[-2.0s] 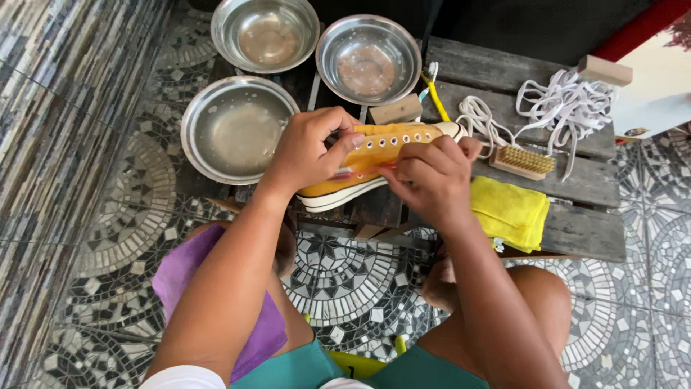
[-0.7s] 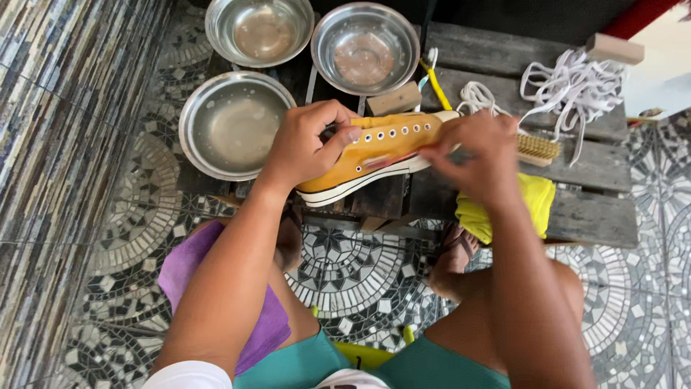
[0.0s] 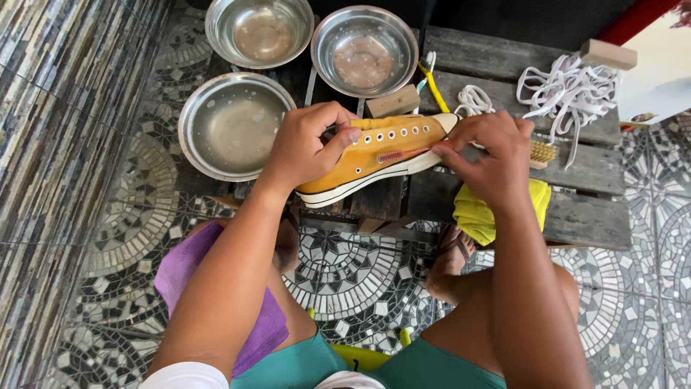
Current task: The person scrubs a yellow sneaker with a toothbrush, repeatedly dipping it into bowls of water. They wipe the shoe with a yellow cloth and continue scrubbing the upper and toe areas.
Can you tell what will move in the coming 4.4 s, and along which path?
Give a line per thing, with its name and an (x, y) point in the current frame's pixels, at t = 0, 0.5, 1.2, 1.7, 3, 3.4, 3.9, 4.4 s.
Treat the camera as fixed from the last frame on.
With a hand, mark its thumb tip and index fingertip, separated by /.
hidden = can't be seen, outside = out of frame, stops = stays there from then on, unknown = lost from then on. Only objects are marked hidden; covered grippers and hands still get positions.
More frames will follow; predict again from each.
red toothbrush: (423, 149) (401, 160) (402, 164) (415, 152) (431, 157) (424, 158) (380, 175) (403, 168)
right hand: (433, 145)/(454, 153) (406, 159)/(429, 167) (414, 163)/(434, 169) (426, 148)/(450, 155) (440, 154)/(463, 160) (431, 153)/(455, 160) (383, 167)/(406, 174) (409, 159)/(429, 171)

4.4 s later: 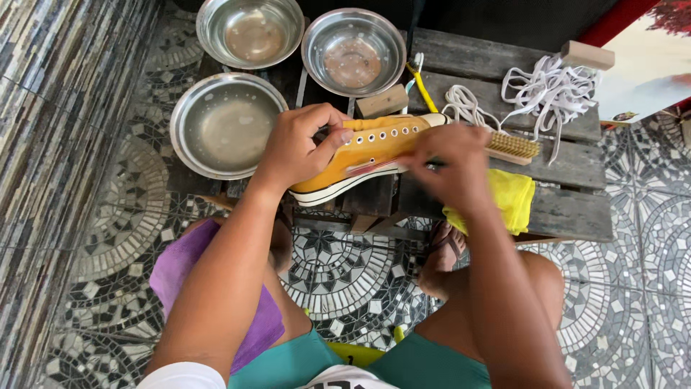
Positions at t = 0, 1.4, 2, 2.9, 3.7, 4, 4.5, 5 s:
yellow canvas sneaker: (365, 152) (377, 175) (376, 169) (382, 170) (373, 168) (368, 155) stops
red toothbrush: (392, 162) (449, 109) (429, 76) (434, 82) stops
yellow cloth: (500, 201) (500, 201) (500, 201) (507, 205) (473, 209) (386, 186) (416, 172) (418, 167)
left hand: (351, 130)/(334, 139) (357, 160)/(336, 163) (360, 143)/(350, 140) (368, 177)/(368, 168) (363, 151)/(353, 156) (356, 142)/(349, 143) (355, 136)/(347, 141) (352, 133)/(347, 139)
right hand: (398, 157)/(418, 168) (460, 116)/(483, 118) (446, 95)/(451, 86) (455, 188)/(475, 164) (425, 192)/(402, 180) (360, 193)/(338, 183) (400, 171)/(378, 163) (402, 170)/(382, 160)

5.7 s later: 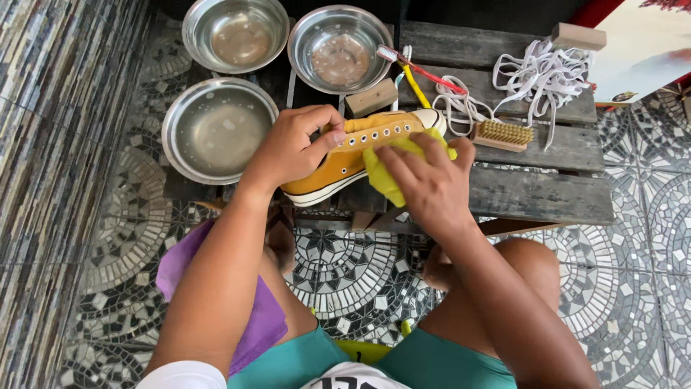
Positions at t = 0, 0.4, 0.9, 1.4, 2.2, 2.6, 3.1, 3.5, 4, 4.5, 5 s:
yellow canvas sneaker: (356, 152) (359, 150) (358, 149) (359, 149) (361, 151) (362, 151) (360, 153) (363, 162) (367, 169) stops
red toothbrush: (422, 71) (422, 71) (422, 71) (422, 71) (422, 71) (422, 71) (422, 71) (422, 71) (422, 71) (424, 74) (417, 50)
yellow cloth: (402, 165) (360, 183) (339, 192) (346, 190) (357, 185) (389, 180) (388, 177) (480, 161) (462, 189) (451, 204) (451, 204)
left hand: (344, 131)/(337, 139) (347, 134)/(339, 138) (345, 130)/(336, 137) (347, 132)/(337, 139) (349, 136)/(340, 141) (348, 136)/(340, 145) (350, 139)/(341, 145) (352, 145)/(342, 152) (359, 167)/(348, 169) (300, 114)/(286, 106) (195, 86)/(187, 87)
right hand: (400, 163)/(379, 152) (355, 183)/(339, 174) (328, 195)/(313, 184) (344, 192)/(327, 182) (352, 190)/(337, 178) (393, 176)/(371, 162) (383, 172)/(370, 163) (491, 187)/(483, 142) (445, 189)/(458, 158) (443, 106)/(452, 87) (436, 67)/(439, 61)

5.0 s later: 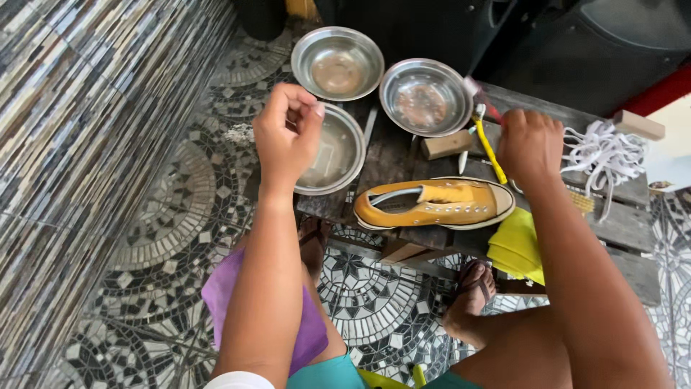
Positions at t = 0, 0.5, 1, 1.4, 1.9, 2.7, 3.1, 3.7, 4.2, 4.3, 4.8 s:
red toothbrush: (493, 111) (364, 137) (346, 145) (350, 145) (358, 105) (364, 136) (374, 90) (381, 85) (374, 95) (378, 96) (373, 115)
left hand: (317, 106)/(311, 106) (295, 92)/(285, 90) (296, 91)/(287, 90) (299, 95)/(291, 95) (289, 84)/(280, 80) stops
right hand: (505, 129)/(509, 124) (375, 138)/(381, 127) (362, 132)/(361, 134) (364, 136)/(361, 137) (388, 112)/(389, 103) (385, 144)/(385, 123) (402, 102)/(401, 126) (401, 102)/(404, 124) (407, 106)/(398, 132) (407, 115)/(397, 132) (396, 118)/(397, 134)

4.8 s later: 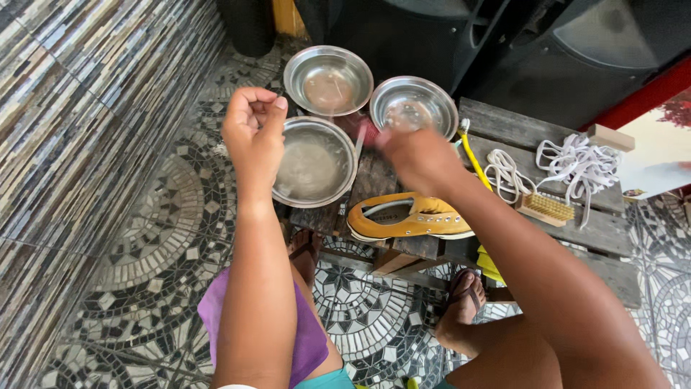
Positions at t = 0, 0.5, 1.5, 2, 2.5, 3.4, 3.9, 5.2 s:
red toothbrush: (365, 130) (366, 153) (366, 141) (407, 133) (443, 122) (452, 139) (465, 111) (458, 124)
left hand: (280, 98)/(273, 98) (279, 96)/(271, 95) (271, 91)/(265, 91) (310, 102)/(306, 100) (407, 128)/(400, 125) (440, 159)/(433, 156) (436, 193)/(431, 189) (443, 224)/(435, 216)
right hand: (387, 132)/(388, 148) (377, 156)/(390, 163) (388, 151)/(395, 172) (428, 142)/(431, 155) (455, 128)/(463, 135) (462, 149)/(465, 155) (478, 137)/(471, 153) (474, 144)/(476, 163)

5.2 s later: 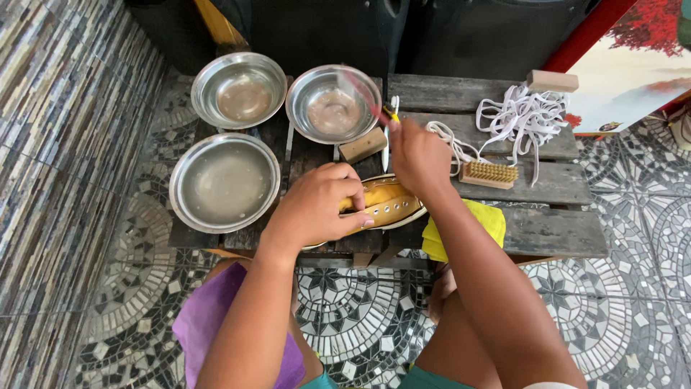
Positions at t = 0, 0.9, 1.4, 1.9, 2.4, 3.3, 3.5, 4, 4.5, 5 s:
yellow canvas sneaker: (368, 209) (344, 217) (348, 219) stops
red toothbrush: (374, 107) (385, 94) (377, 100) (386, 93) (386, 107) (416, 172) (411, 171) (413, 183) (404, 188) (410, 181)
left hand: (365, 220)/(356, 214) (337, 196)/(328, 198) (341, 197)/(326, 198) (334, 193)/(323, 195) (335, 192)/(321, 196) (336, 193)/(332, 190) (334, 191)/(332, 191) (336, 189)/(329, 192) (338, 192)/(324, 192) (338, 191)/(321, 193)
right hand: (392, 125)/(404, 143) (404, 114)/(412, 130) (400, 110)/(409, 130) (410, 107)/(414, 126) (405, 110)/(420, 132) (433, 162)/(434, 155) (432, 168)/(434, 161) (424, 173)/(428, 166) (407, 184)/(417, 174) (412, 179)/(422, 167)

